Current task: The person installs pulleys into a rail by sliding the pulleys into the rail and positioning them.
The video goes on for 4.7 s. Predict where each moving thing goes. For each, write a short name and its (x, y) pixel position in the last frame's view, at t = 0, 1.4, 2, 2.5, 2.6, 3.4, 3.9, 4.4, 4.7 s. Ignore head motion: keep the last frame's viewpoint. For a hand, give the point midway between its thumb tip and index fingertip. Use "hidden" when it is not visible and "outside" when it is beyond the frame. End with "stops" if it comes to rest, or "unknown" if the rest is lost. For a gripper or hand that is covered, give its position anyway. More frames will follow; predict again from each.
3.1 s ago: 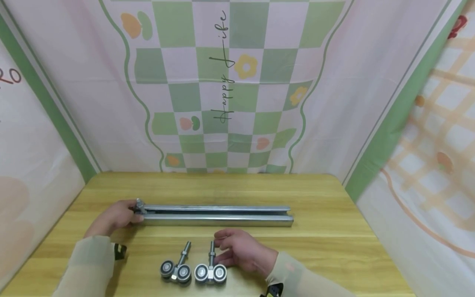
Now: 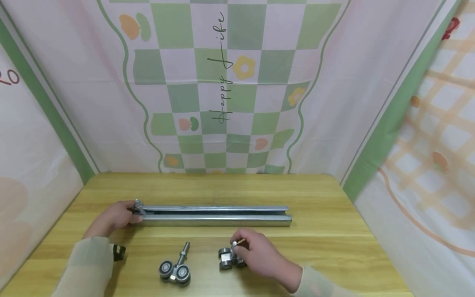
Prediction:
four-wheel metal pulley with bolt: (232, 256) (248, 253) (266, 250) (279, 245) (281, 244) (298, 235) (311, 231) (317, 226) (318, 221)
right hand: (241, 247) (259, 245) (277, 241) (290, 236) (293, 234) (311, 226) (324, 223) (331, 216) (331, 211)

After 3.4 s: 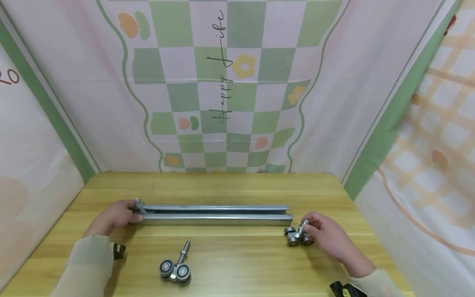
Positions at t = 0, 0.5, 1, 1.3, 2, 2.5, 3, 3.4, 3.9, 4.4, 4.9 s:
four-wheel metal pulley with bolt: (299, 234) (312, 230) (318, 225) (319, 220) (306, 215) (296, 215) (295, 214) (294, 214) (290, 213) (284, 212) (274, 212)
right hand: (312, 225) (325, 222) (332, 215) (332, 210) (320, 206) (309, 205) (308, 202) (306, 203) (302, 204) (296, 204) (286, 203)

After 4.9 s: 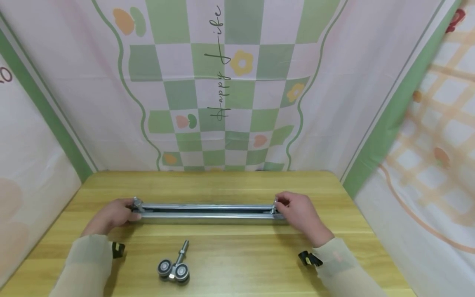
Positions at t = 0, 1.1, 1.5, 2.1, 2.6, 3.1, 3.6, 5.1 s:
four-wheel metal pulley with bolt: (273, 210) (256, 210) (249, 210) (239, 210) (229, 210) (220, 210) (216, 209) (215, 207)
right hand: (285, 201) (268, 203) (259, 203) (249, 204) (239, 204) (230, 205) (226, 204) (203, 228)

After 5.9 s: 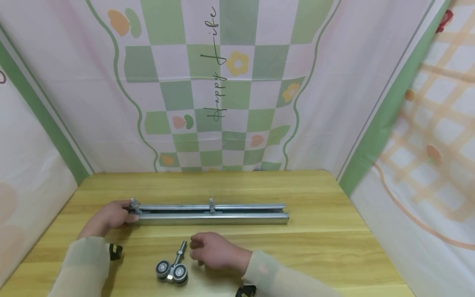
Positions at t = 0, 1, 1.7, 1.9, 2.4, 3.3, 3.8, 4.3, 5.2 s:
four-wheel metal pulley with bolt: (174, 266) (173, 268) (173, 268) (173, 268) (172, 268) (172, 273) (183, 269) (206, 259) (216, 260)
right hand: (199, 246) (195, 241) (196, 240) (197, 239) (190, 247) (188, 248) (194, 244) (214, 237) (223, 250)

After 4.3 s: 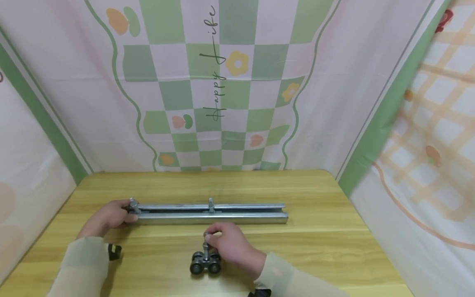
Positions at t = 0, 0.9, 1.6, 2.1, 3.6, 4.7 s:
four-wheel metal pulley with bolt: (206, 259) (215, 260) (233, 257) (253, 250) (297, 229) (310, 216)
right hand: (213, 237) (222, 249) (241, 246) (264, 238) (311, 217) (325, 202)

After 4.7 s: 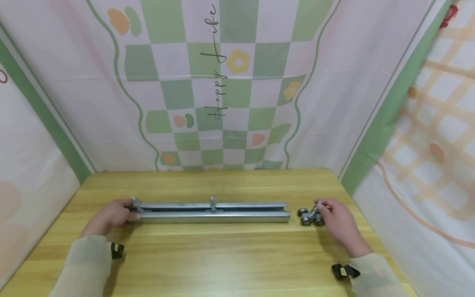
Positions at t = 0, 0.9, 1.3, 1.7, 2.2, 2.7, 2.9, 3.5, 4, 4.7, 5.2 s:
four-wheel metal pulley with bolt: (312, 215) (301, 211) (296, 211) (296, 211) (293, 211) (289, 209) (285, 209) (280, 208) stops
right hand: (327, 201) (315, 197) (310, 197) (309, 197) (306, 196) (302, 198) (298, 199) (292, 200) stops

